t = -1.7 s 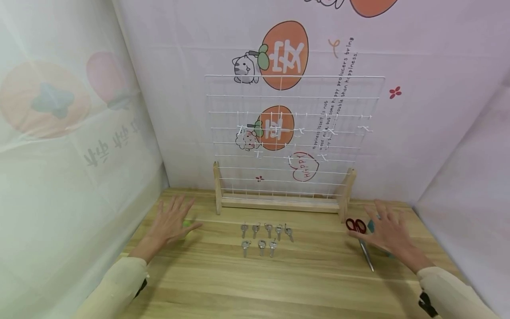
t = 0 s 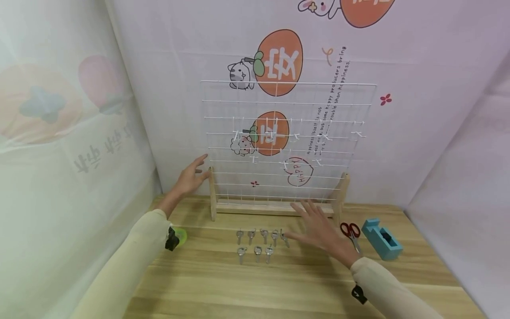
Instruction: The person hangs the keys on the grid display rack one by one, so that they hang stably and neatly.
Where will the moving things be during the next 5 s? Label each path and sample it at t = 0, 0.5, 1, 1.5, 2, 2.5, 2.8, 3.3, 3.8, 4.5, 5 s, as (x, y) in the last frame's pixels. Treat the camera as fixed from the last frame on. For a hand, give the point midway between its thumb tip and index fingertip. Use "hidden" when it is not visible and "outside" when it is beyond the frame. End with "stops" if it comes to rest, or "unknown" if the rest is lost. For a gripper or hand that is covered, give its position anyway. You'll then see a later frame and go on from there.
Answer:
silver key: (240, 236) (240, 236) (240, 236) (240, 236) (238, 236) (239, 232) (238, 226) (239, 208) (240, 167) (236, 153) (235, 150)
right hand: (294, 218) (272, 218) (258, 222) (248, 225) (244, 230) (243, 225) (243, 220) (245, 200) (244, 159) (242, 142) (249, 151)

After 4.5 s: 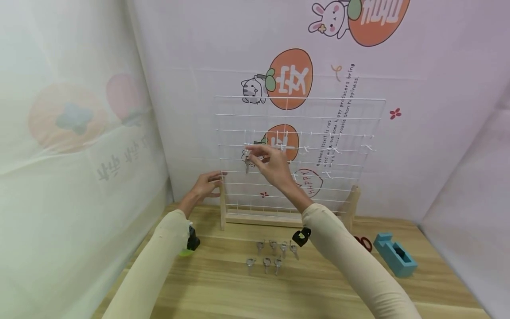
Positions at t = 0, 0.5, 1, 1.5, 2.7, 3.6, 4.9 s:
silver key: (260, 246) (260, 246) (260, 246) (260, 246) (260, 246) (264, 219) (282, 157)
right hand: (253, 152) (260, 161) (265, 191) (270, 215) (267, 237) (271, 211) (290, 150)

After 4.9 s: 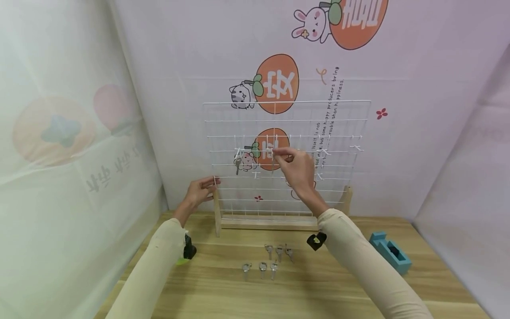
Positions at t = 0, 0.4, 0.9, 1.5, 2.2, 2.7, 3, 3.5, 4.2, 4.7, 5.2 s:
silver key: (269, 250) (269, 250) (269, 250) (269, 250) (269, 249) (267, 244) (268, 240) (275, 217) (293, 175) (299, 163) (295, 163)
right hand: (278, 153) (278, 158) (279, 182) (276, 222) (271, 242) (271, 238) (273, 230) (281, 211) (301, 168) (307, 156) (306, 156)

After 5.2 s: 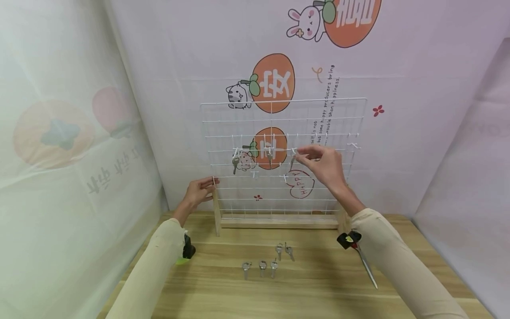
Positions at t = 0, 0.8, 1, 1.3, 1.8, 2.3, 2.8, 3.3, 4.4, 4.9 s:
right hand: (303, 154) (297, 181) (296, 189) (293, 203) (290, 219) (289, 230) (288, 238) (285, 242) stops

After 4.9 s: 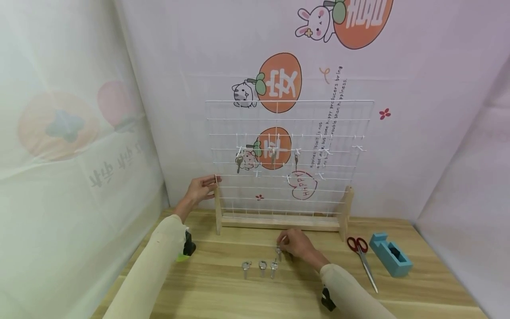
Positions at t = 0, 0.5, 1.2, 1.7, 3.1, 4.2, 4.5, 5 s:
silver key: (278, 253) (276, 243) (287, 223) (304, 208) (326, 162) stops
right hand: (284, 246) (283, 235) (293, 217) (309, 201) (339, 155) (319, 191) (308, 206) (299, 232)

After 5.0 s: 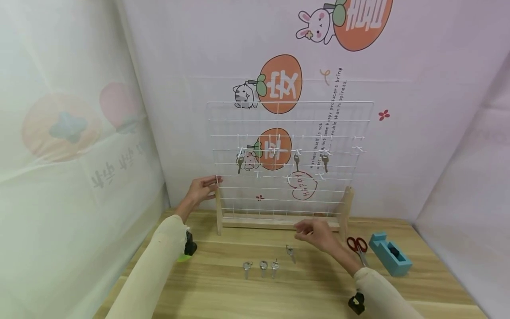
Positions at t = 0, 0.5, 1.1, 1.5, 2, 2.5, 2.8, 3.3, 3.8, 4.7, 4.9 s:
silver key: (291, 253) (291, 253) (290, 250) (295, 253) (311, 241) (327, 222) (340, 207) (363, 172) (364, 164) (357, 160) (357, 160)
right hand: (300, 232) (295, 246) (293, 246) (301, 245) (317, 235) (335, 213) (348, 197) (372, 163) (376, 153) (371, 161) (364, 168)

